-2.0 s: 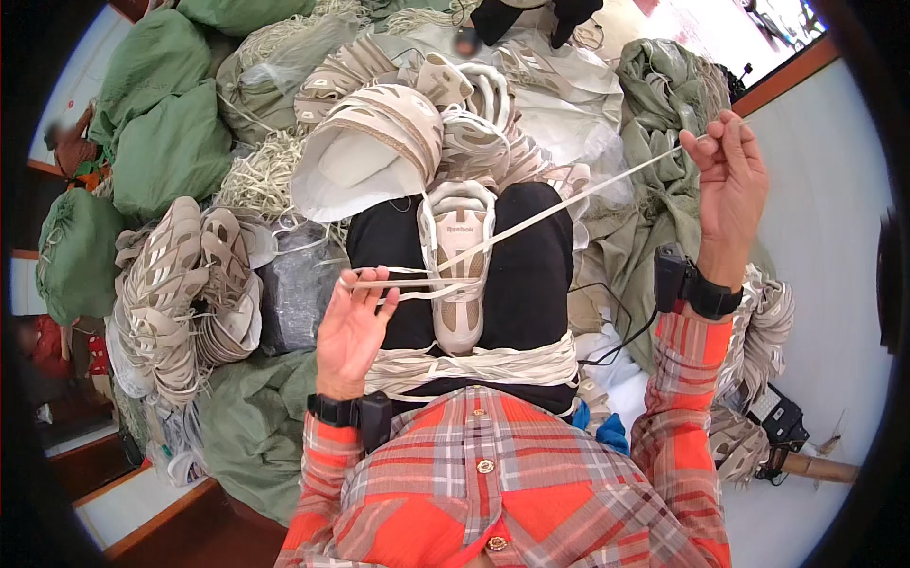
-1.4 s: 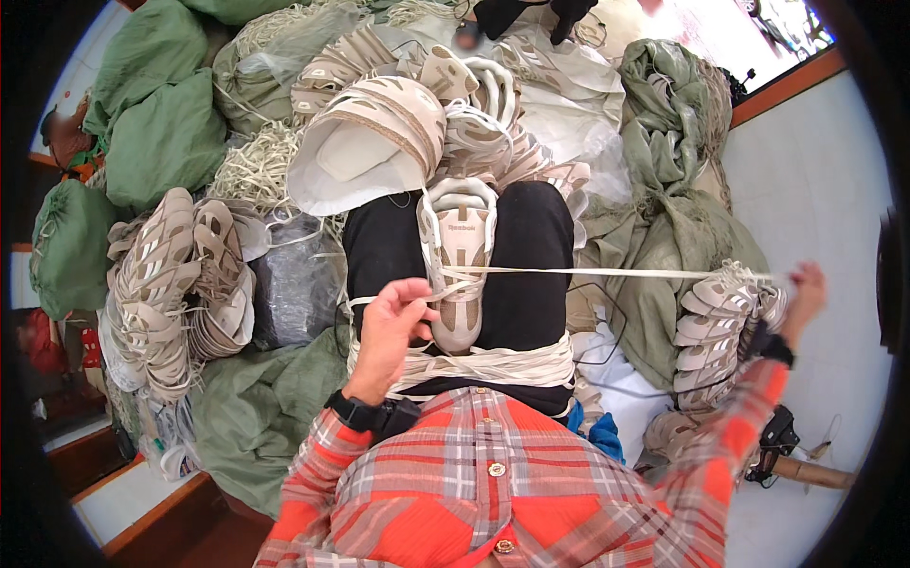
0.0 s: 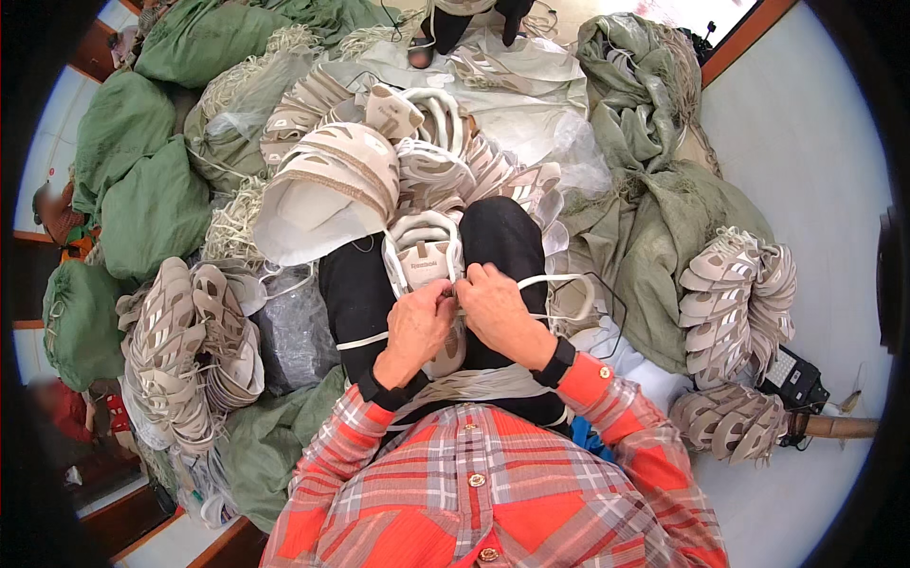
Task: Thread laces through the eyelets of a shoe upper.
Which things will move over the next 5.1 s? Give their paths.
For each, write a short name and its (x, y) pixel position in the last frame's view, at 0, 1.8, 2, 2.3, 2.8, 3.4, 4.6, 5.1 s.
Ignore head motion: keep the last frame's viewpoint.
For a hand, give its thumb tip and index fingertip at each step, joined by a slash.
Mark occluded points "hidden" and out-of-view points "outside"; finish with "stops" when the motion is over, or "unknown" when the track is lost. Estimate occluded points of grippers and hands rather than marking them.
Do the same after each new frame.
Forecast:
white shoelace: (458, 288) hidden (299, 436) (452, 287) (444, 298) (432, 305) (428, 288) (431, 288)
beige and white shoe upper: (429, 284) (390, 332) (390, 332) (434, 291) stops
right hand: (472, 304)/(470, 294) (377, 283)/(367, 273) (185, 299)/(198, 307) unknown

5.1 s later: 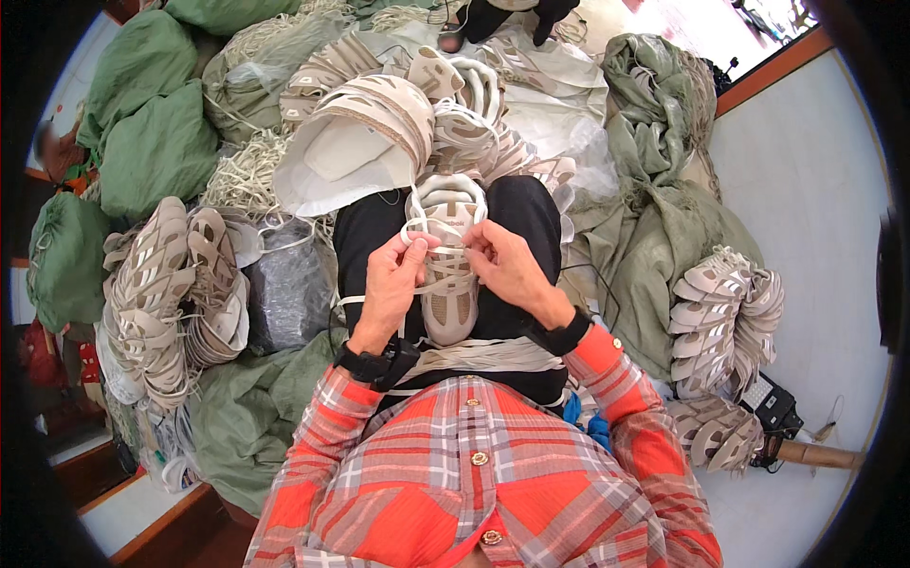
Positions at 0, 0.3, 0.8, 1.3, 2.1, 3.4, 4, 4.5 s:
white shoelace: (446, 253) (435, 256) (428, 255) (396, 263) (429, 260) (427, 264) (432, 252) (464, 245)
left hand: (424, 241)/(437, 247) (424, 257)/(434, 258) (274, 269)/(272, 267) (198, 295)/(197, 290) (411, 257)/(406, 257) (417, 250)/(409, 256) (353, 272)/(357, 242) (441, 249)/(448, 234)
right hand: (469, 253)/(467, 246) (453, 264)/(454, 274) (467, 251)/(485, 254) (410, 267)/(420, 266) (448, 238)/(444, 233) (441, 245)/(439, 248) (597, 185)/(595, 191) (595, 215)/(593, 205)

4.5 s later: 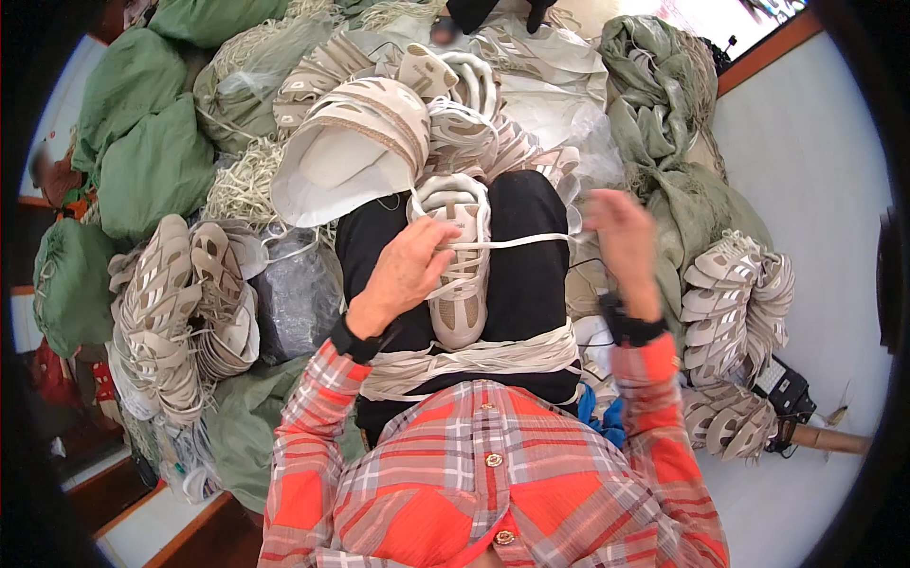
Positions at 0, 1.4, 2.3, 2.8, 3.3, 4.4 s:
white shoelace: (469, 247) (455, 254) (400, 246) (448, 267) (445, 267) (453, 244)
left hand: (447, 254)/(453, 237) (432, 240)/(434, 249) (168, 251)/(174, 233) (418, 240)/(414, 238) (426, 234)/(419, 247) (397, 257)/(396, 239)
right hand: (602, 209)/(600, 199) (481, 260)/(483, 251) (423, 267)/(423, 257) (471, 229)/(463, 220) (440, 237)/(434, 227) (543, 158)/(533, 157)

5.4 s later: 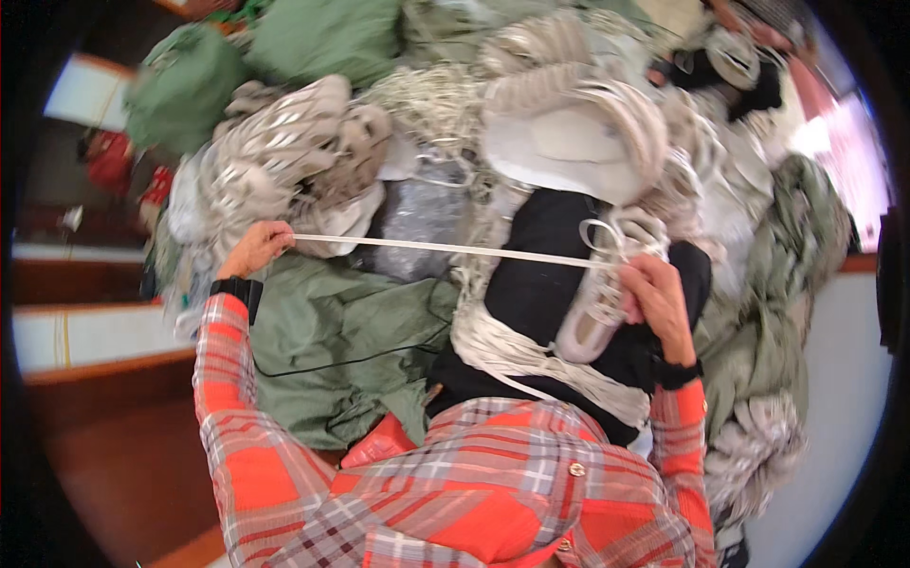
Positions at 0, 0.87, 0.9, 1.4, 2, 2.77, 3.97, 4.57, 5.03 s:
white shoelace: (590, 264) (613, 279) (614, 280) (613, 277) (610, 278) (623, 286) (613, 297) (618, 297) (629, 295)
left hand: (289, 239)/(289, 245) (563, 283)/(573, 268) (568, 286)/(576, 271) (582, 290)/(575, 288) (578, 293)/(571, 289) (593, 314)/(587, 302) (590, 291)/(596, 276) (608, 306)/(619, 294) (618, 286)/(622, 290)
right hand: (623, 267)/(622, 283) (601, 306)/(601, 298) (601, 310)/(601, 298) (604, 329)/(595, 295) (598, 314)/(590, 291) (695, 284)/(701, 281) (731, 334)/(732, 319) (630, 313)/(634, 306) (636, 308)/(643, 294)

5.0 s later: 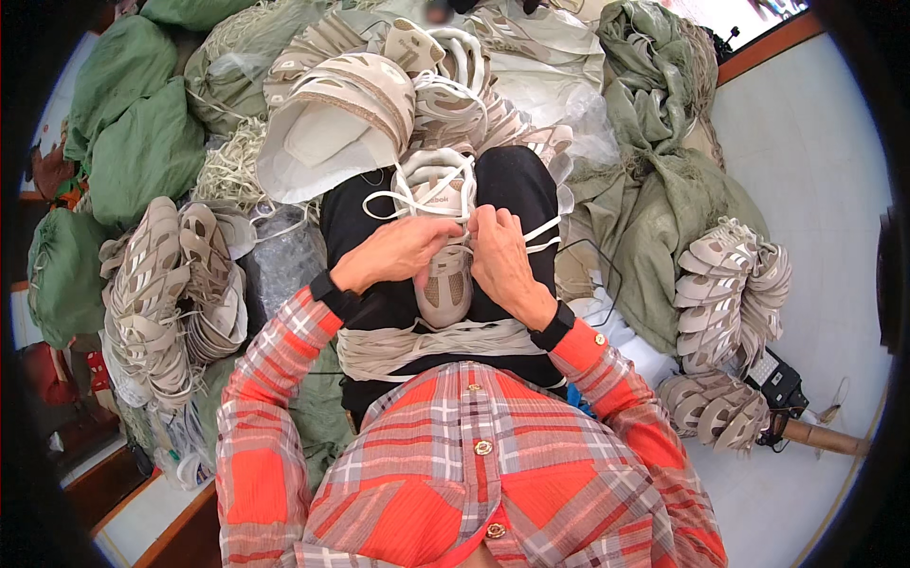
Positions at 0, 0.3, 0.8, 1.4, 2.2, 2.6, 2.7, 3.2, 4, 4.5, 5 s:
white shoelace: (464, 236) (464, 234) (444, 252) (412, 247) (425, 227) (422, 227) (419, 227) (421, 228) (442, 231) (528, 232) (421, 233)
left hand: (444, 236)/(457, 235) (452, 232)/(454, 231) (421, 267)/(420, 269) (65, 340)/(65, 330) (400, 235)/(396, 236) (409, 238)/(404, 238) (409, 239)/(403, 240) (416, 246)/(405, 244) (396, 278)/(404, 265) (509, 242)/(518, 230) unknown
right hand: (481, 243)/(474, 228) (481, 246)/(475, 226) (469, 264)/(480, 258) (415, 260)/(422, 253) (428, 273)/(427, 239) (434, 265)/(423, 236) (430, 263)/(421, 236) (447, 228)/(448, 218) (752, 190)/(753, 181) (879, 242)/(876, 224) (675, 131)/(663, 124)

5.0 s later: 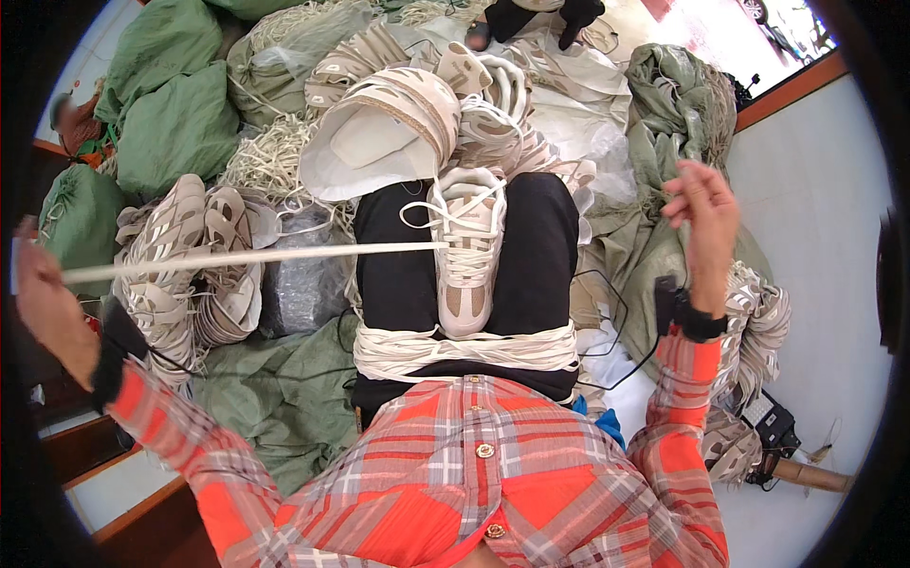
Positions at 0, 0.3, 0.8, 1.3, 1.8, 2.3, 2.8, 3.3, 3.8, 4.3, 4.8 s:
white shoelace: (452, 244) (458, 247) (469, 240) (473, 243) (463, 233) (475, 240) (476, 243) (477, 249) (484, 240) (484, 249) (485, 248)
left hand: (32, 252)/(34, 223) (418, 244)/(425, 241) (451, 239)/(446, 238) (454, 253)/(461, 229) (461, 239)/(452, 209) (449, 309)/(445, 310) (436, 254)/(446, 232) (527, 312)/(532, 301) (473, 244)/(479, 230) (481, 229)/(484, 237) (480, 237)/(483, 237)
right hand: (689, 171)/(679, 164) (516, 226)/(508, 224) (507, 246)/(501, 243) (498, 249)/(491, 243) (483, 251)/(472, 230) (596, 257)/(590, 238) (702, 264)/(707, 266) (623, 233)/(620, 215) (503, 246)/(503, 240) (511, 251)/(514, 248) (505, 243)/(507, 243)

